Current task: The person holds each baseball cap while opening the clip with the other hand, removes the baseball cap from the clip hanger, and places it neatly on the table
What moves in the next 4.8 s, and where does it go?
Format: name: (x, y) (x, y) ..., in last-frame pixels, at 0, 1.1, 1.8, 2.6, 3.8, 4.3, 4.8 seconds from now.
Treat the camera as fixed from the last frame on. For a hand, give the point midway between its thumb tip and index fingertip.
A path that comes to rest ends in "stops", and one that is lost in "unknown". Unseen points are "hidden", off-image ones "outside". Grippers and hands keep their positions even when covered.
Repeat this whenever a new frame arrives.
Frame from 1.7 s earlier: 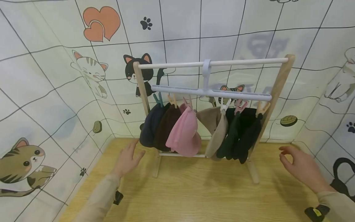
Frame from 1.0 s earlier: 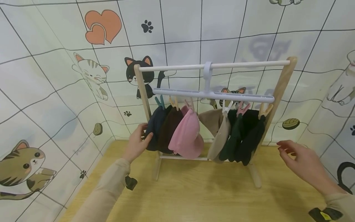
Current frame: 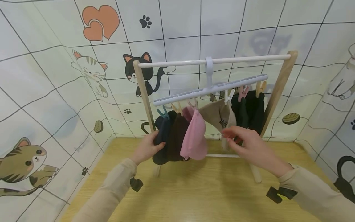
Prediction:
navy baseball cap: (162, 136) (169, 157) (174, 163) (167, 166) (166, 166) (164, 175) (160, 174)
left hand: (168, 139) (178, 151) (182, 156) (175, 150) (167, 153) (163, 159) (155, 159)
right hand: (227, 137) (168, 124) (170, 128) (166, 125) (169, 124) stops

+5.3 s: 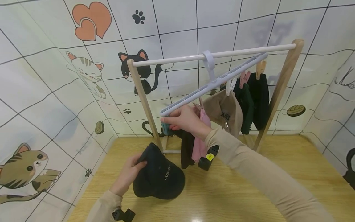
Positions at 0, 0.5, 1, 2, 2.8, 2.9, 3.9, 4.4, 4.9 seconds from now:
navy baseball cap: (159, 174) (161, 177) (159, 181) (162, 180) stops
brown baseball cap: (186, 148) (186, 148) (186, 148) (186, 148) (186, 148) (186, 148) (182, 130) stops
lavender clip hanger: (214, 84) (214, 84) (214, 84) (212, 88) (206, 87) (206, 86) (214, 85) stops
left hand: (151, 160) (142, 167) (138, 174) (134, 163) (145, 166) (147, 165) (184, 133) (185, 126) (183, 128)
right hand: (165, 120) (165, 120) (166, 120) (168, 116) (190, 87) (191, 89) (191, 94) (188, 94) (187, 100)

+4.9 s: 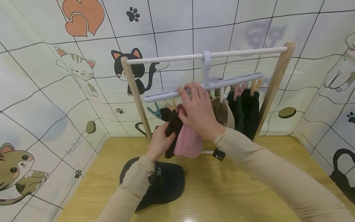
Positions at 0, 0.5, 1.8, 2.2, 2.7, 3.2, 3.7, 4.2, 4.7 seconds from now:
brown baseball cap: (174, 129) (172, 133) (172, 136) (171, 138) (172, 138) (178, 158) (172, 165) (166, 173) (161, 178)
lavender clip hanger: (206, 87) (206, 88) (208, 86) (207, 87) (208, 87) (207, 88) (207, 87) (199, 88) (187, 87)
left hand: (177, 129) (179, 132) (181, 140) (178, 142) (177, 141) (177, 148) (171, 155) (161, 164) (154, 165)
right hand: (182, 100) (177, 110) (174, 109) (174, 111) (173, 110) (171, 106) (171, 109) (167, 107) (174, 87)

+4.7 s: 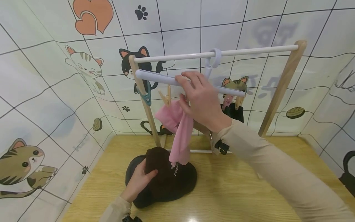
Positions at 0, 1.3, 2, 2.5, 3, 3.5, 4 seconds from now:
brown baseball cap: (168, 176) (178, 178) (165, 179) (166, 179) (173, 182) stops
pink baseball cap: (180, 129) (180, 129) (180, 129) (180, 129) (180, 129) (180, 129) (196, 131)
lavender clip hanger: (195, 85) (211, 86) (212, 85) stops
left hand: (160, 163) (167, 157) (150, 164) (145, 165) (151, 153) (177, 143) (195, 127)
right hand: (181, 85) (188, 93) stops

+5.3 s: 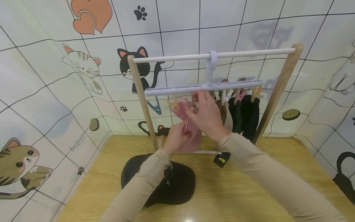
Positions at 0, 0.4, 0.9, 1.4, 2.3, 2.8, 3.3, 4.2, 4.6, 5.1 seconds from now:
pink baseball cap: (190, 132) (190, 130) (189, 130) (187, 134) (199, 160) (190, 164) (184, 169) (175, 179) (173, 180) (173, 180)
lavender clip hanger: (207, 88) (206, 89) (207, 88) (206, 87) (204, 84) (204, 84) (205, 83) (205, 82) (202, 81) (201, 81)
left hand: (193, 131) (195, 134) (195, 134) (192, 134) (194, 148) (187, 157) (179, 163) (161, 168) (156, 171) (155, 171)
right hand: (191, 102) (194, 100) (193, 99) (189, 96) (189, 88) (187, 89) (189, 89) (190, 99) (215, 98) (229, 91)

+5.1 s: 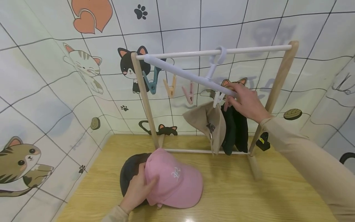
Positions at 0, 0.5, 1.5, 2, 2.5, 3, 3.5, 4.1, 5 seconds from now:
pink baseball cap: (172, 179) (173, 179) (174, 179) (180, 187) stops
beige baseball cap: (210, 123) (210, 123) (210, 123) (210, 123) (210, 123) (205, 122) (203, 127) (201, 133) (201, 141)
lavender clip hanger: (202, 81) (197, 84) (200, 87) (198, 88) (192, 89) (190, 89) (193, 88) (194, 85) (194, 85)
left hand: (155, 170) (157, 169) (159, 159) (191, 151) (206, 139) (214, 128) (206, 125) (206, 129) (208, 131)
right hand: (230, 91) (229, 94) (235, 87) (235, 87) (229, 87) (226, 87) (228, 89) (228, 98) (216, 100)

